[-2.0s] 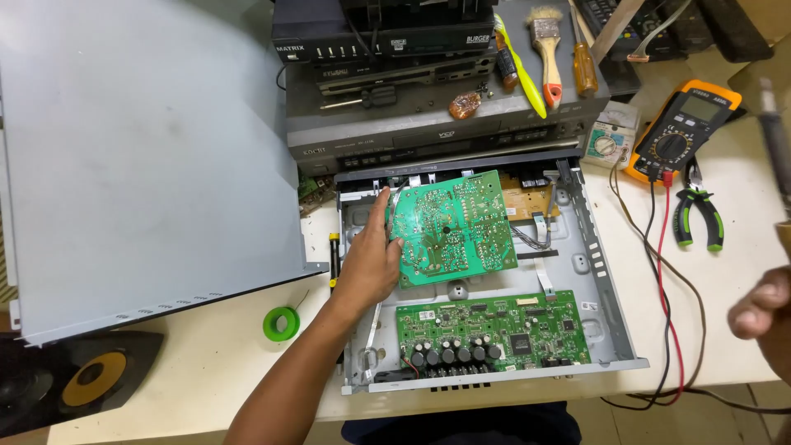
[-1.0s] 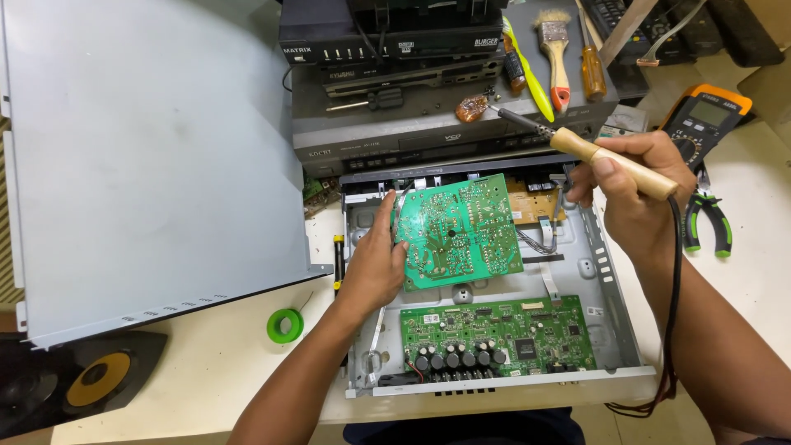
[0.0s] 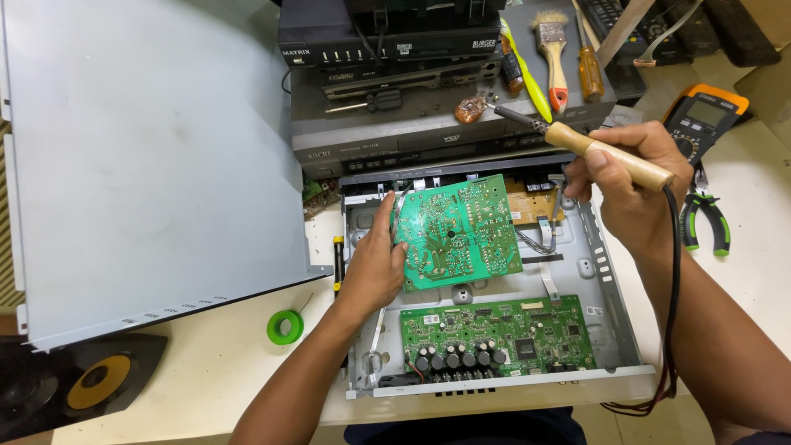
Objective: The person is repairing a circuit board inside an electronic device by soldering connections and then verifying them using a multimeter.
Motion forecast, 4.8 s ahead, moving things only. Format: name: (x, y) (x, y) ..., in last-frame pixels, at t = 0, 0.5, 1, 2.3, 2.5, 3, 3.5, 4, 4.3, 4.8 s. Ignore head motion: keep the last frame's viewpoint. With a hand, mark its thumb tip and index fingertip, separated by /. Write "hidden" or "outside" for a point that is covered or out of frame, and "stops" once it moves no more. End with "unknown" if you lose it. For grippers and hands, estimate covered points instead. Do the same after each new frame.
wooden-handled soldering iron: (578, 143) (571, 143) (572, 145) (575, 147) (577, 148) (628, 216) (618, 265) (610, 275) (606, 278) (603, 276)
right hand: (596, 146)/(596, 141) (585, 147)/(585, 141) (585, 147)/(587, 142) (589, 149)/(591, 144) (591, 149)/(592, 145) (662, 228)/(648, 211) (660, 275)/(639, 263) (648, 283)/(626, 270) (645, 284)/(623, 271) (642, 284)/(621, 270)

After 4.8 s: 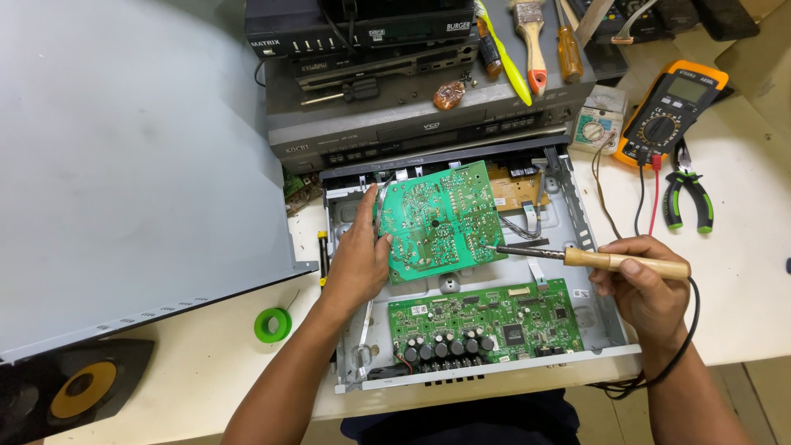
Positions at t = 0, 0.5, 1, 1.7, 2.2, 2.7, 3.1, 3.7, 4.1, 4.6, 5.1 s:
wooden-handled soldering iron: (587, 258) (588, 260) (589, 260) (569, 256) (555, 256) (554, 255) (553, 255) (556, 255) (561, 253) (583, 153) (562, 121)
right hand: (625, 264)/(604, 251) (626, 265)/(604, 252) (627, 266)/(604, 252) (603, 265)/(585, 247) (586, 269)/(573, 247) (585, 267)/(572, 247) (585, 267)/(572, 246) (587, 268)/(574, 246) (593, 265)/(578, 244) (613, 164)/(607, 152) (585, 123)/(582, 115)

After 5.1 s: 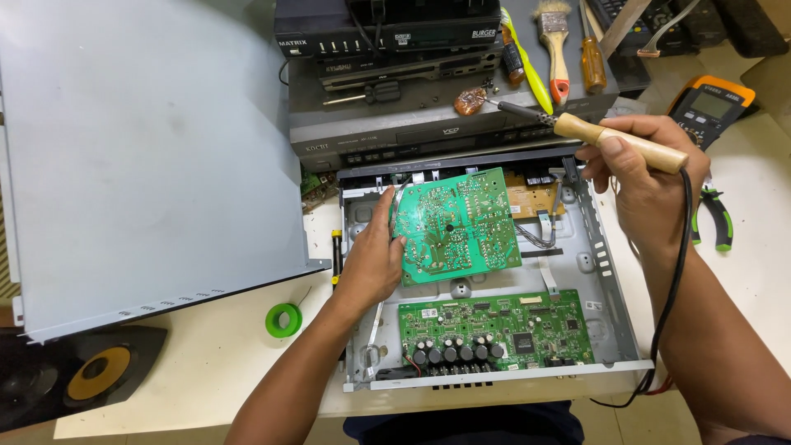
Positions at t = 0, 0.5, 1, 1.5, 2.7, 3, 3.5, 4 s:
wooden-handled soldering iron: (585, 131) (589, 136) (583, 133) (587, 132) (598, 238) (578, 262) (568, 271) (573, 273)
left hand: (402, 237)/(389, 186) (402, 237)/(390, 186) (402, 237)/(389, 186) (402, 237)/(390, 187) (403, 238)/(389, 188) (404, 238)/(394, 205) unknown
right hand: (609, 134)/(606, 126) (612, 139)/(609, 131) (606, 137)/(603, 130) (612, 138)/(608, 130) (650, 264)/(629, 233) (612, 280)/(598, 254) (596, 292)/(583, 266) (599, 289)/(588, 264)

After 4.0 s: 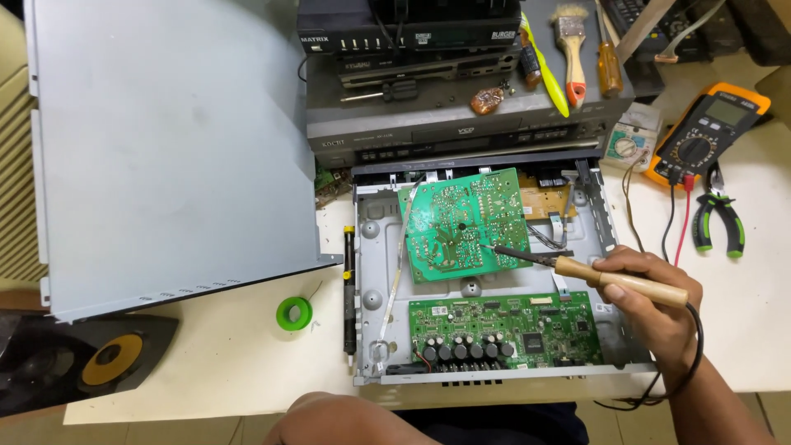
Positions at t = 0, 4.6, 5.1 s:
green solder wire spool: (293, 314) (284, 311) (312, 319)
left hand: (715, 241)/(743, 250) (299, 291)/(302, 289) (329, 299)/(325, 299)

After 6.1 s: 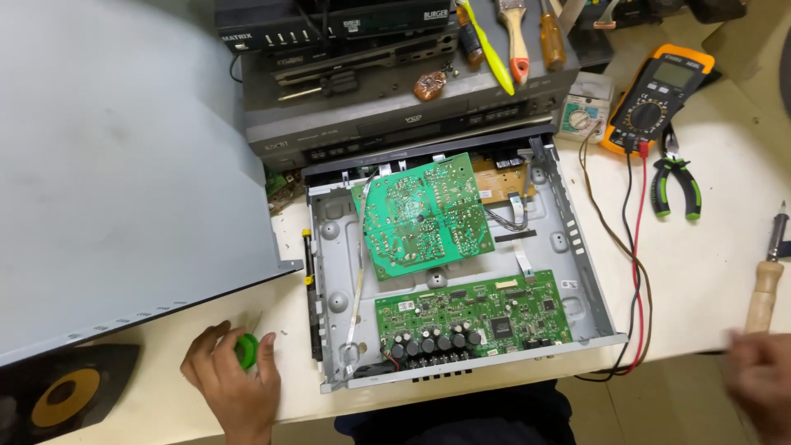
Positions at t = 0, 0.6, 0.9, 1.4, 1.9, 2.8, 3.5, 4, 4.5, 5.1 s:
red multimeter probe with lead: (639, 284) (665, 342) (774, 318) (650, 353) (628, 347) (651, 302) (721, 310) (666, 324) (520, 389) (358, 383)
black multimeter probe with lead: (634, 297) (634, 297) (723, 322) (639, 301) (640, 318) (640, 318) (640, 318) (640, 318) (640, 318) (661, 310)
left hand: (271, 337)/(240, 332) (323, 391)/(303, 392) (460, 431)/(449, 396) (605, 438)/(619, 384) (633, 413)/(638, 376) (621, 428)/(641, 368) (626, 443)/(665, 399) outside (529, 375)/(554, 375) (442, 357)/(482, 313)
right hand: (702, 347)/(716, 379) (660, 370)/(668, 358) (769, 359)/(783, 334) (654, 356)/(647, 328) (634, 346)/(616, 322) (646, 319)/(648, 307) (723, 313)/(741, 265) (728, 272)/(721, 239) (666, 372)/(647, 336) (691, 355)/(689, 339)

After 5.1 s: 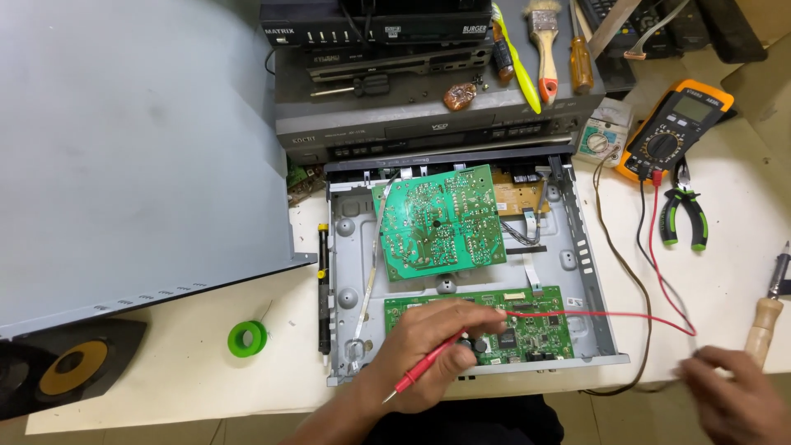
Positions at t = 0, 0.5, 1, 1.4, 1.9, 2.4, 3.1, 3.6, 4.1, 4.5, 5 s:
red multimeter probe with lead: (423, 366) (387, 343) (353, 296) (374, 291) (582, 375) (561, 397) (535, 278) (537, 212) (481, 223) (470, 224) (469, 227)
black multimeter probe with lead: (687, 328) (675, 350) (666, 364) (654, 394) (620, 376) (582, 441) (449, 318) (373, 234) (412, 222) (410, 228) (412, 229)
left hand: (468, 355)/(502, 317) (423, 321)/(449, 267) (387, 293)/(421, 265) (405, 281)/(432, 260) (579, 411)/(596, 333) (563, 401)/(583, 381) (451, 286)/(449, 277) (399, 230)/(374, 212) (411, 234)/(420, 228) (403, 236)/(413, 232) (402, 234)/(412, 230)

